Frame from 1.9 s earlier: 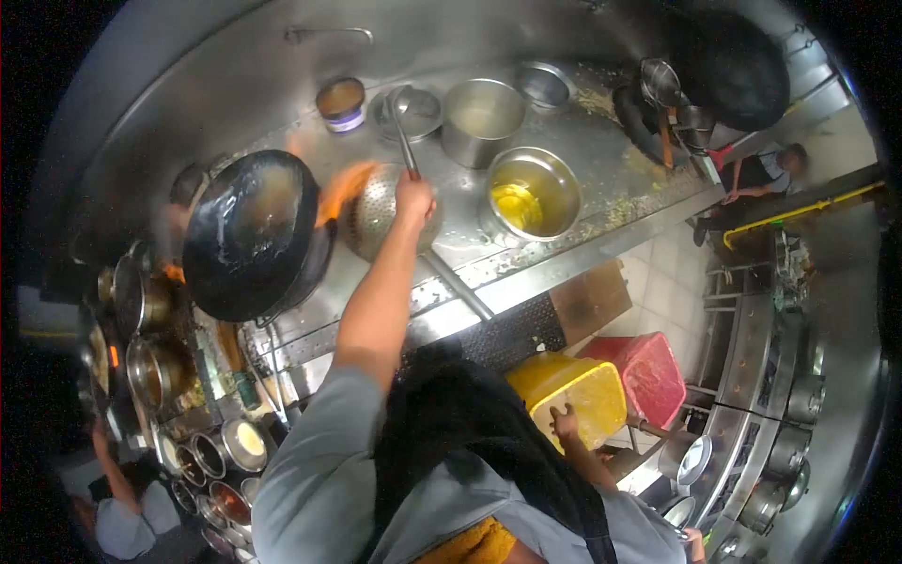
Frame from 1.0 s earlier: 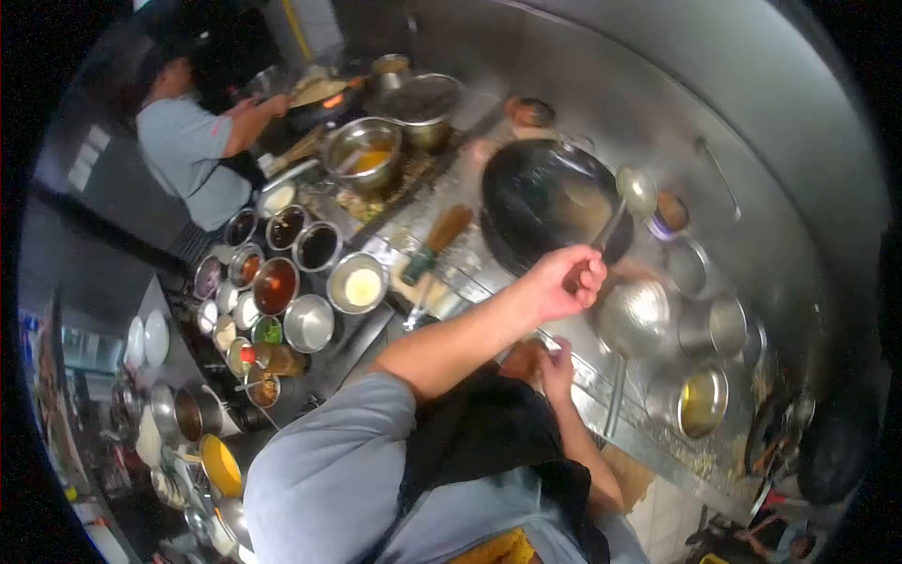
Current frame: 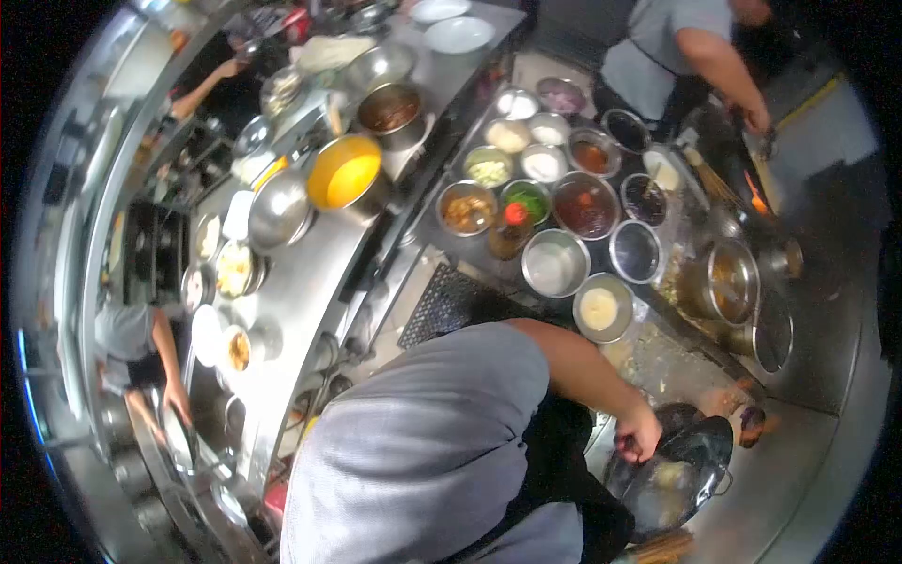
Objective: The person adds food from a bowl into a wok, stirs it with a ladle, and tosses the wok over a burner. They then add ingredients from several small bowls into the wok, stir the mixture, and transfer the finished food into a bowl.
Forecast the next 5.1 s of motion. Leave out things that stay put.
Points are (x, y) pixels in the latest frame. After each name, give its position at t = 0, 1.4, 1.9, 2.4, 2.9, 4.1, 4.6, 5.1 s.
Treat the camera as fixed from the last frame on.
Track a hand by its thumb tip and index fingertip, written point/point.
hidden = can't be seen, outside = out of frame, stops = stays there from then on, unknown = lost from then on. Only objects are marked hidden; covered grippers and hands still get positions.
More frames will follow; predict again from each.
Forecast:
steel ladle with wooden handle: (660, 454) (653, 477) (667, 475) (681, 452) (703, 426) outside outside outside
bamboo wok brush with green handle: (660, 548) (657, 509) (666, 491) (690, 522) (665, 505) outside outside (691, 473)
left hand: (632, 458)/(630, 458) (631, 490)/(633, 484) (669, 462)/(664, 465) (663, 424)/(666, 426) (712, 369)/(716, 368) outside outside (692, 477)/(700, 476)
right hand: (621, 520)/(623, 506) (650, 525)/(667, 523) (660, 524)/(668, 527) (676, 535)/(680, 543) (662, 525)/(662, 528) outside outside (639, 478)/(640, 481)

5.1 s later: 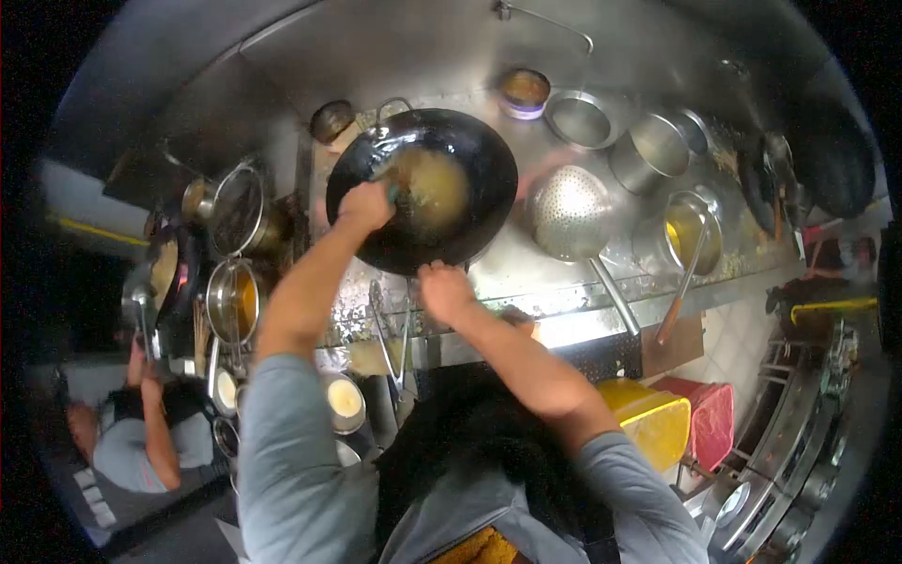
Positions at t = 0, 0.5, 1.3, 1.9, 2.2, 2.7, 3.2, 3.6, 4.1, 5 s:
black wok: (421, 190) (425, 193) (423, 190) (422, 191) (423, 191) (428, 203) (430, 229) (430, 214) (443, 220) (423, 189)
bamboo wok brush with green handle: (399, 180) (438, 166) (447, 239) (425, 196) (415, 177) (408, 228) (332, 305) (322, 341) (333, 300) (361, 320)
left hand: (387, 205)/(383, 187) (427, 192)/(418, 174) (403, 281)/(406, 268) (392, 281)/(392, 269) (392, 212)/(389, 203) (373, 312)/(354, 280) (353, 448)/(313, 423) (362, 465)/(328, 446) (356, 351)/(341, 340) (386, 393)/(381, 376)
right hand: (424, 288)/(427, 280) (434, 285)/(433, 282) (426, 290)/(432, 285) (420, 289)/(421, 282) (419, 291)/(427, 285) (444, 301)/(451, 297) (461, 358)/(474, 351) (462, 349)/(478, 337) (445, 332)/(459, 328) (651, 295)/(695, 297)

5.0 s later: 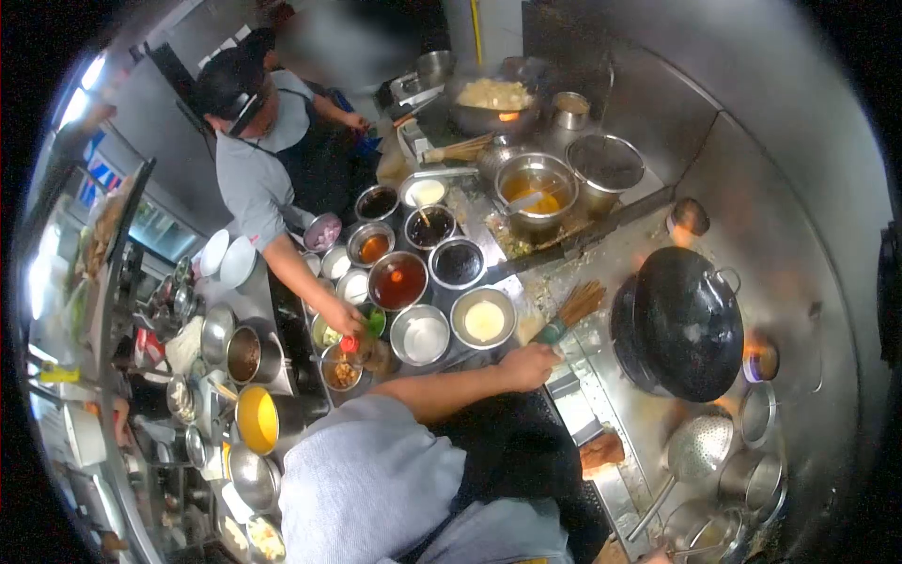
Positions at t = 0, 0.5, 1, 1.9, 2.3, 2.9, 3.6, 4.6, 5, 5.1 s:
steel ladle with wooden handle: (693, 550) (715, 496) (715, 480) (712, 436) (699, 433) outside hidden (686, 556) stops
bamboo wok brush with green handle: (568, 316) (571, 315) (571, 315) (571, 315) (571, 315) (573, 307) (698, 331) (675, 358) (700, 368) (666, 354)
left hand: (547, 369)/(558, 358) (560, 419)/(567, 409) (504, 442)/(509, 430) (620, 396)/(631, 391) (579, 338)/(586, 333) (559, 336)/(556, 304) (668, 338)/(687, 315) (662, 342)/(672, 342) (673, 361)/(683, 356) (648, 332)/(655, 332)
right hand: (686, 529)/(692, 560) (681, 516)/(682, 516) (745, 458)/(743, 459) (711, 486)/(704, 476) (664, 477)/(677, 471) (659, 555)/(655, 558) (639, 367)/(643, 367) (645, 365)/(648, 369) stops

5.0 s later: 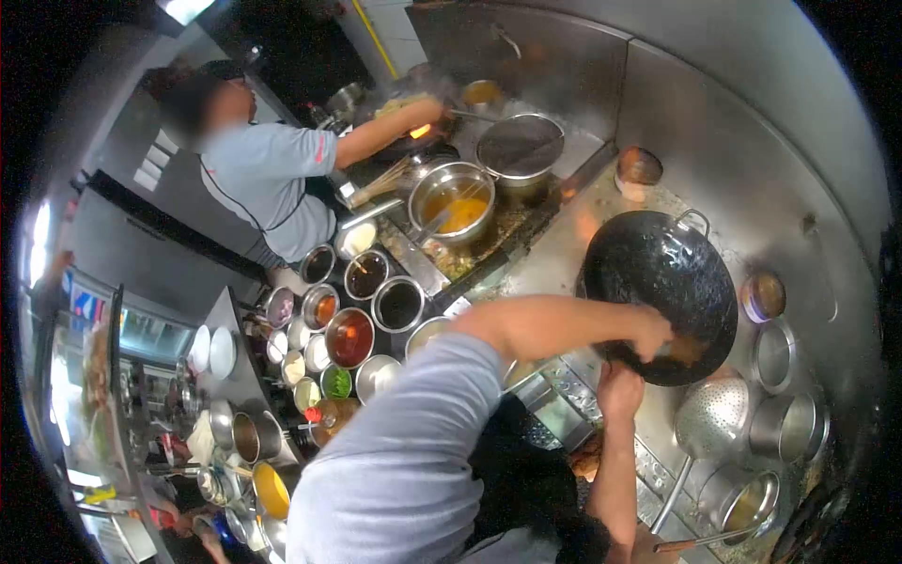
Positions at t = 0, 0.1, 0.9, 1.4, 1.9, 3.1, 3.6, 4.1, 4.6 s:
black wok: (660, 296) (659, 296) (647, 333) (674, 340) (655, 330) (657, 302) (657, 300) (659, 292) (659, 292)
bamboo wok brush with green handle: (679, 347) (633, 342) (584, 230) (503, 283) (559, 213) (669, 279) (674, 282) (592, 208) (529, 313)
left hand: (640, 351)/(654, 340) (602, 328)/(613, 323) (544, 270)/(562, 234) (474, 377)/(467, 330) (541, 313)/(529, 259) (651, 298)/(665, 273) (654, 304)/(669, 277) (571, 255)/(575, 217) (621, 438)/(636, 416)
right hand: (606, 361)/(610, 366) (608, 360)/(612, 366) (595, 410)/(605, 420) (641, 428)/(639, 439) (608, 409)/(614, 413) (600, 359)/(602, 367) (602, 359)/(606, 364) (603, 389)/(610, 376) (583, 546)/(589, 542)

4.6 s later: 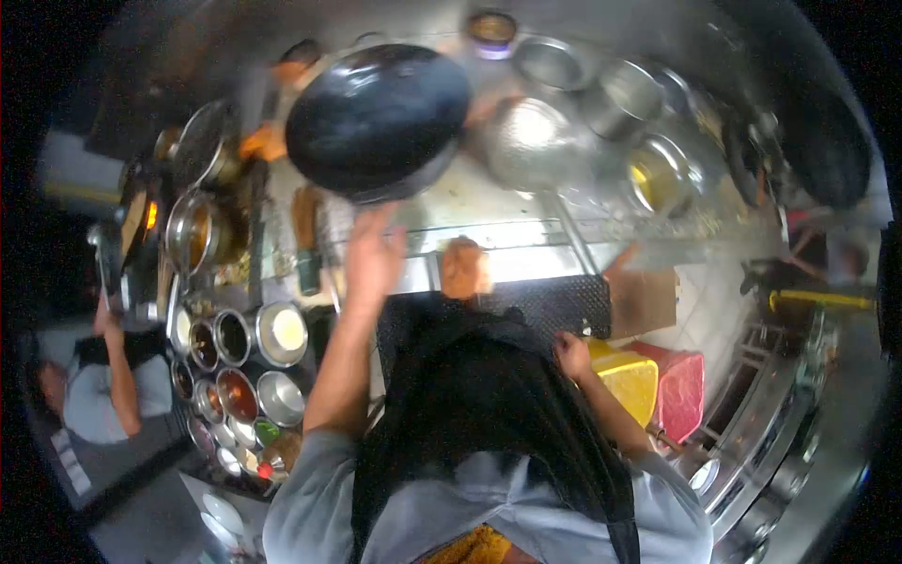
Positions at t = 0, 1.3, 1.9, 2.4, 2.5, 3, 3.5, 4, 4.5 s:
steel ladle with wooden handle: (660, 221) (631, 202) (387, 163) (330, 184) stops
left hand: (408, 234)/(399, 205) (653, 233)/(648, 232) (354, 254)/(364, 217) (301, 282)/(294, 268) (322, 342)/(316, 328) (260, 499)/(253, 491) (280, 537)/(273, 533) (320, 525)/(310, 521) (220, 509)/(212, 506)
right hand: (555, 342)/(557, 333) (576, 386)/(577, 381) (552, 369)/(554, 357) unknown

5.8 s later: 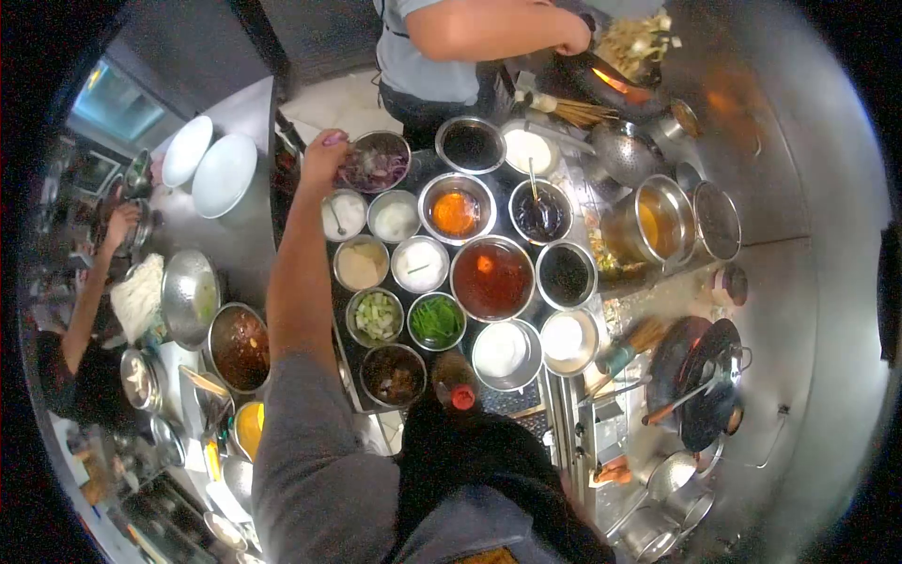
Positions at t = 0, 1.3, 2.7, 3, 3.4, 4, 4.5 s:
steel bowl of pale food chunks: hidden hidden (400, 520) (671, 509) (707, 502) (706, 465) (755, 352)
handful of chopped red onion: (334, 140) (702, 391) (702, 391) (702, 391) (702, 391) (702, 391) hidden
left hand: (347, 144)/(347, 133) (669, 466)/(668, 466) (377, 554)/(374, 546) (668, 492)/(663, 481) (714, 500)/(724, 494) (712, 477)/(720, 469) (688, 252)/(683, 254)

